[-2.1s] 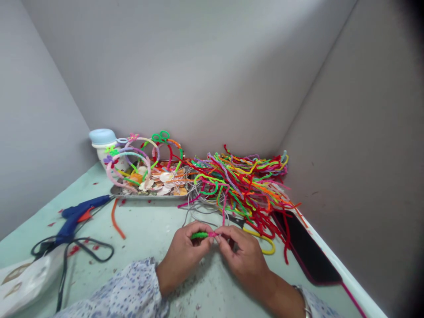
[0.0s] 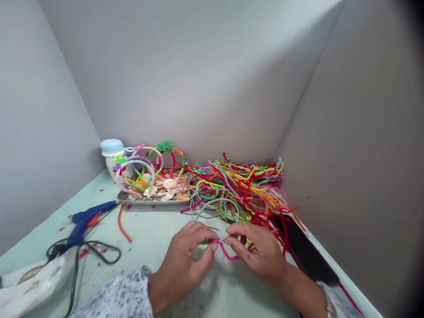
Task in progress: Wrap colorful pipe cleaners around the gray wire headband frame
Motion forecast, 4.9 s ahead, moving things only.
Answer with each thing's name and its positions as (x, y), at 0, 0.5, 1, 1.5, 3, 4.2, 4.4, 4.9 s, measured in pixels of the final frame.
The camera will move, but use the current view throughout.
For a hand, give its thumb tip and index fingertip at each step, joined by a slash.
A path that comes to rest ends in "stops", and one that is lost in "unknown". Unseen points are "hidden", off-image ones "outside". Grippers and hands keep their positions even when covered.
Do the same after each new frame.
pink pipe cleaner: (231, 258) (231, 255) (248, 287) (254, 299) (235, 255) (230, 239) stops
gray wire headband frame: (215, 219) (202, 235) (207, 245) (206, 251) (201, 240) (202, 235) stops
left hand: (216, 243)/(223, 246) (194, 247)/(199, 252) (200, 261)/(206, 265) (202, 269)/(213, 265) (203, 261)/(207, 261) (203, 261)/(207, 262) (203, 259)/(207, 261) (204, 257)/(211, 260)
right hand: (228, 238)/(227, 234) (214, 265)/(208, 264) (216, 264)/(211, 267) (215, 268)/(208, 264) (215, 259)/(209, 265) (207, 247)/(210, 259) (207, 245)/(210, 257) (207, 245)/(211, 255)

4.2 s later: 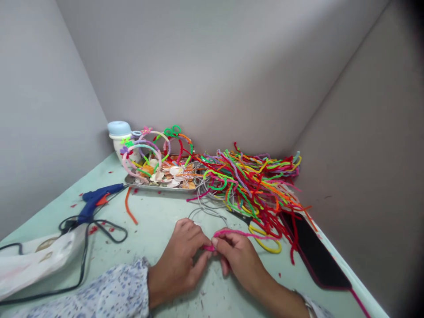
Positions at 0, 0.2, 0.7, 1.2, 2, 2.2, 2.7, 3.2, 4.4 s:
pink pipe cleaner: (237, 232) (236, 230) (237, 229) (238, 227) (235, 225) (234, 222) (232, 219) (232, 226) (226, 214)
left hand: (208, 251)/(212, 253) (208, 249)/(212, 252) (209, 248)/(216, 251) (211, 249)/(220, 252) (209, 244)/(216, 243) (206, 241)/(213, 240) (208, 241)/(214, 239) (206, 241)/(210, 243) (201, 231)/(203, 230)
right hand: (212, 237)/(215, 249) (212, 236)/(215, 248) (213, 235)/(215, 246) (214, 233)/(216, 245) (217, 230)/(214, 238) (218, 233)/(214, 234) (218, 237)/(216, 234) (216, 239)/(215, 236) (219, 245)/(213, 232)

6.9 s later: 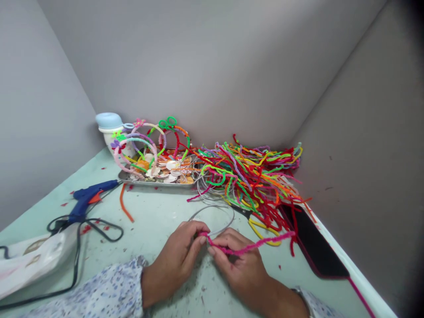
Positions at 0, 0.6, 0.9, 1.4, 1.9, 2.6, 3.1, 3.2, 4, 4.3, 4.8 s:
pink pipe cleaner: (244, 251) (247, 254) (249, 257) (240, 250) (246, 261) (240, 238) (235, 236) (235, 237) (227, 222) (232, 226) (224, 220)
gray wire headband frame: (211, 221) (211, 221) (211, 222) (211, 221) (211, 222) (209, 222) (206, 222) (206, 222) stops
left hand: (206, 238)/(209, 240) (207, 238)/(209, 247) (207, 241)/(210, 248) (205, 241)/(209, 241) (207, 243)/(213, 247) (209, 245)/(211, 249) (209, 245)/(209, 246) (209, 245)/(208, 248) (207, 240)/(202, 250) (207, 241)/(204, 247) (206, 239)/(200, 251)

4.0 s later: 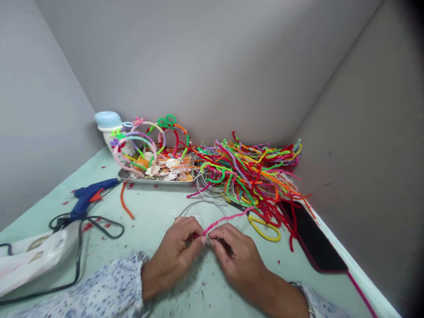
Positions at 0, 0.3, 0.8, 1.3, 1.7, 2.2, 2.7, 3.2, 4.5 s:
left hand: (207, 235)/(202, 245) (207, 237)/(204, 243) (205, 234)/(200, 246) (205, 233)/(200, 246) (205, 236)/(204, 236) (207, 237)/(212, 236) stops

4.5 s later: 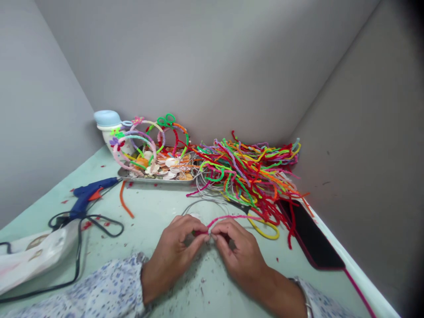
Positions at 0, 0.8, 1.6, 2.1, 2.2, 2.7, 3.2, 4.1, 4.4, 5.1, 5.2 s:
left hand: (208, 236)/(208, 234) (206, 233)/(206, 233) (206, 235)/(207, 241) (206, 236)/(206, 244) (207, 236)/(206, 244) (206, 234)/(207, 243) (206, 235)/(207, 245) (206, 236)/(208, 243) (206, 235)/(208, 242) (203, 232)/(207, 238) (201, 230)/(205, 236)
right hand: (218, 236)/(212, 235) (217, 233)/(213, 230) (217, 234)/(213, 234) (216, 236)/(211, 236) (216, 236)/(211, 236) (216, 236)/(211, 236) (215, 237)/(212, 237) (216, 236)/(212, 234) (217, 237)/(211, 233) (219, 243)/(211, 238) (220, 245)/(212, 241)

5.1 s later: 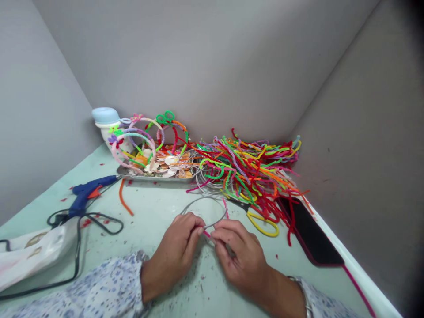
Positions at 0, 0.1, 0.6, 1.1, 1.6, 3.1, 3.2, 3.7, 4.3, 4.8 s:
pink pipe cleaner: (227, 221) (227, 222) (227, 230) (223, 217) (226, 243) (224, 239) (225, 244) (229, 247) stops
left hand: (203, 229)/(206, 235) (201, 228)/(205, 233) (200, 224)/(203, 230) (197, 222)/(200, 226) (203, 227)/(206, 233) (205, 228)/(208, 237) (205, 229)/(208, 236) (204, 230)/(207, 239) (205, 236)/(205, 243) (205, 236)/(204, 240)
right hand: (219, 240)/(211, 235) (219, 242)/(211, 238) (221, 267)/(208, 263) (216, 235)/(206, 229) (215, 239)/(205, 230) (217, 240)/(204, 227) (216, 241)/(203, 228) (215, 232)/(206, 228) (214, 233)/(206, 232) (214, 233)/(205, 233)

